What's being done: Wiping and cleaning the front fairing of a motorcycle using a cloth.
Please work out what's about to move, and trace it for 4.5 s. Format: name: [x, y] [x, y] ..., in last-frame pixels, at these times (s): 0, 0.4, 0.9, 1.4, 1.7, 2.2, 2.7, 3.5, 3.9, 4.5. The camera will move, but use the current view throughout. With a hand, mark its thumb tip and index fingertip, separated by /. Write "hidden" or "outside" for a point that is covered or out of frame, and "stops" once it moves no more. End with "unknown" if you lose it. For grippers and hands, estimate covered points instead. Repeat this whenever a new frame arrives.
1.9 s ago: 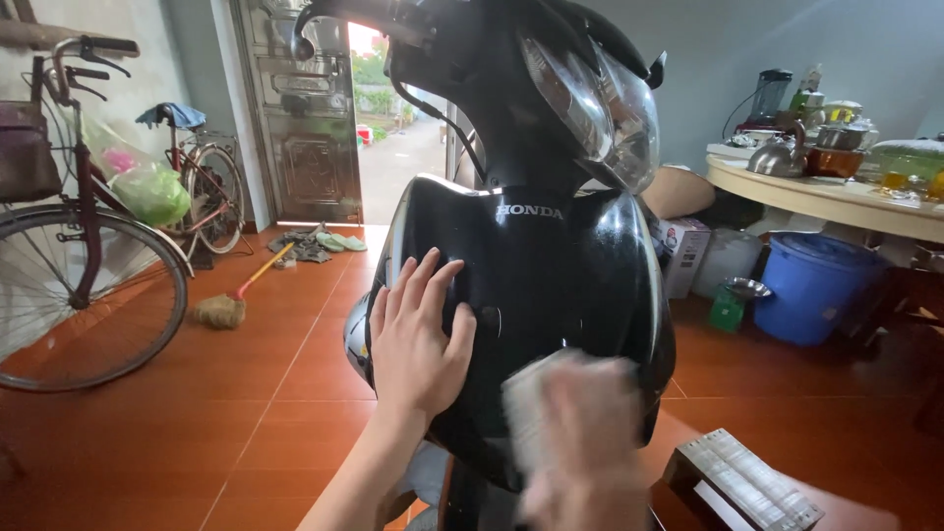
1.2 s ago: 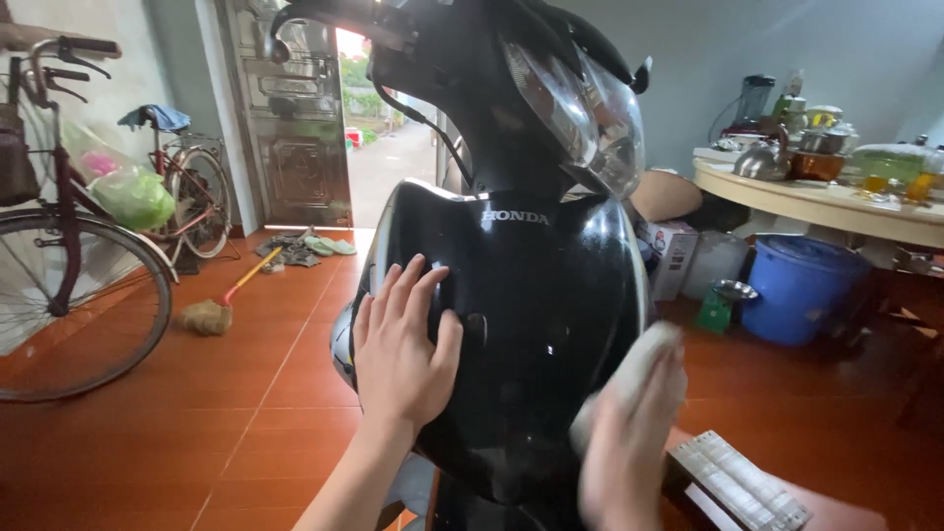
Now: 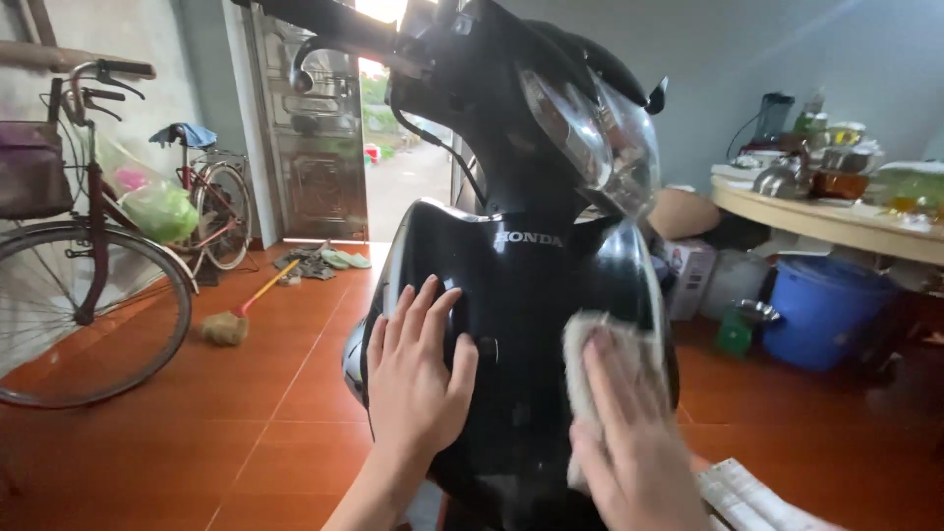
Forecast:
grey cleaning cloth: [605, 376] [620, 254] [637, 280] [615, 355] [535, 430] [539, 464] [612, 476] [557, 414] [569, 305] [579, 473]
left hand: [468, 338]/[462, 294] [467, 338]/[464, 294] [469, 343]/[462, 294] [464, 340]/[461, 297] [456, 342]/[459, 296] stops
right hand: [583, 400]/[597, 319] [611, 261]/[621, 218] [632, 302]/[650, 263] [581, 384]/[619, 323] [487, 489]/[501, 400] [509, 511]/[514, 433] [589, 496]/[655, 435] [525, 455]/[532, 379] [534, 344]/[543, 280] outside/[564, 477]

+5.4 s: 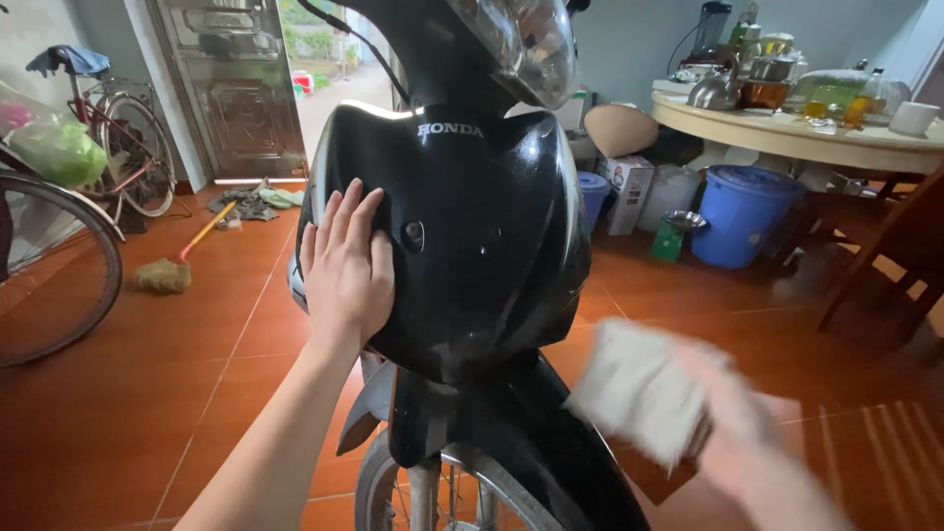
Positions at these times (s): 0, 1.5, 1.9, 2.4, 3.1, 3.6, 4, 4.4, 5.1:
grey cleaning cloth: [643, 389] [541, 397] [570, 442] [573, 447] [571, 443] [564, 458] [565, 452] [516, 380] [526, 385]
left hand: [378, 234]/[383, 193] [380, 237]/[379, 193] [501, 301]/[519, 254] [506, 301]/[516, 260] [503, 297]/[516, 259] stops
right hand: [676, 351]/[657, 338] [522, 417]/[558, 363] [556, 484]/[569, 412] [560, 480]/[578, 412] [563, 473]/[571, 411] [560, 501]/[551, 440] [571, 501]/[559, 440] [522, 417]/[522, 365] [530, 422]/[538, 365]

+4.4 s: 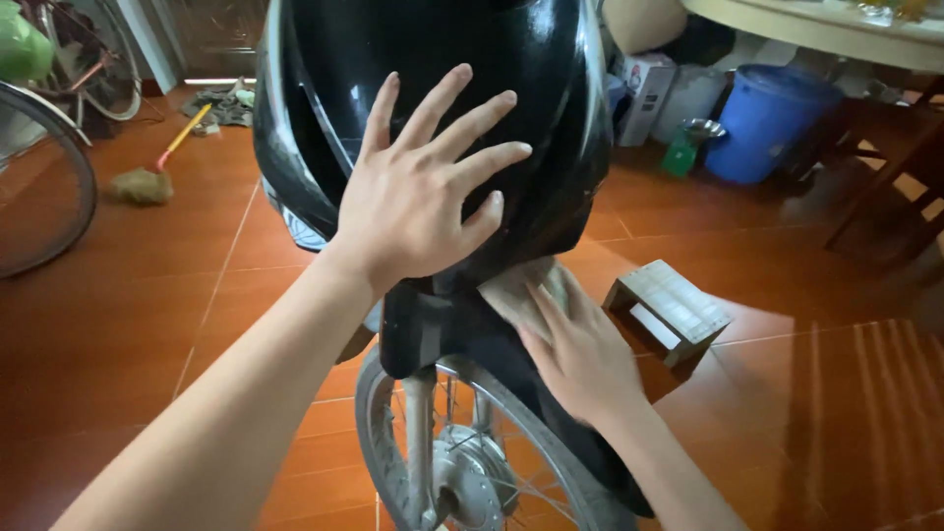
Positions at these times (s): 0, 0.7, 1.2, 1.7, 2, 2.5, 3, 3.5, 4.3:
grey cleaning cloth: [522, 295] [532, 300] [577, 339] [615, 362] [551, 318] [531, 340] [525, 360] [526, 359] [536, 306]
right hand: [527, 333]/[529, 279] [535, 339]/[547, 279] [582, 371]/[593, 321] [617, 384]/[619, 373] [552, 347]/[564, 294] [520, 379]/[510, 323] [518, 404]/[494, 349] [519, 392]/[500, 348] [539, 337]/[555, 279]

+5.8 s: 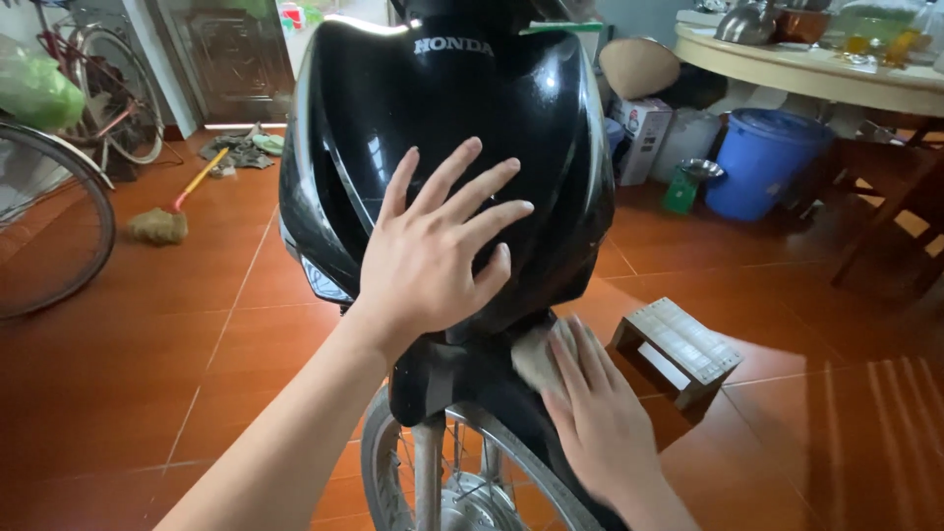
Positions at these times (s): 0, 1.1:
grey cleaning cloth: [543, 358] [510, 387]
right hand: [547, 397]/[552, 339] [520, 435]/[490, 383]

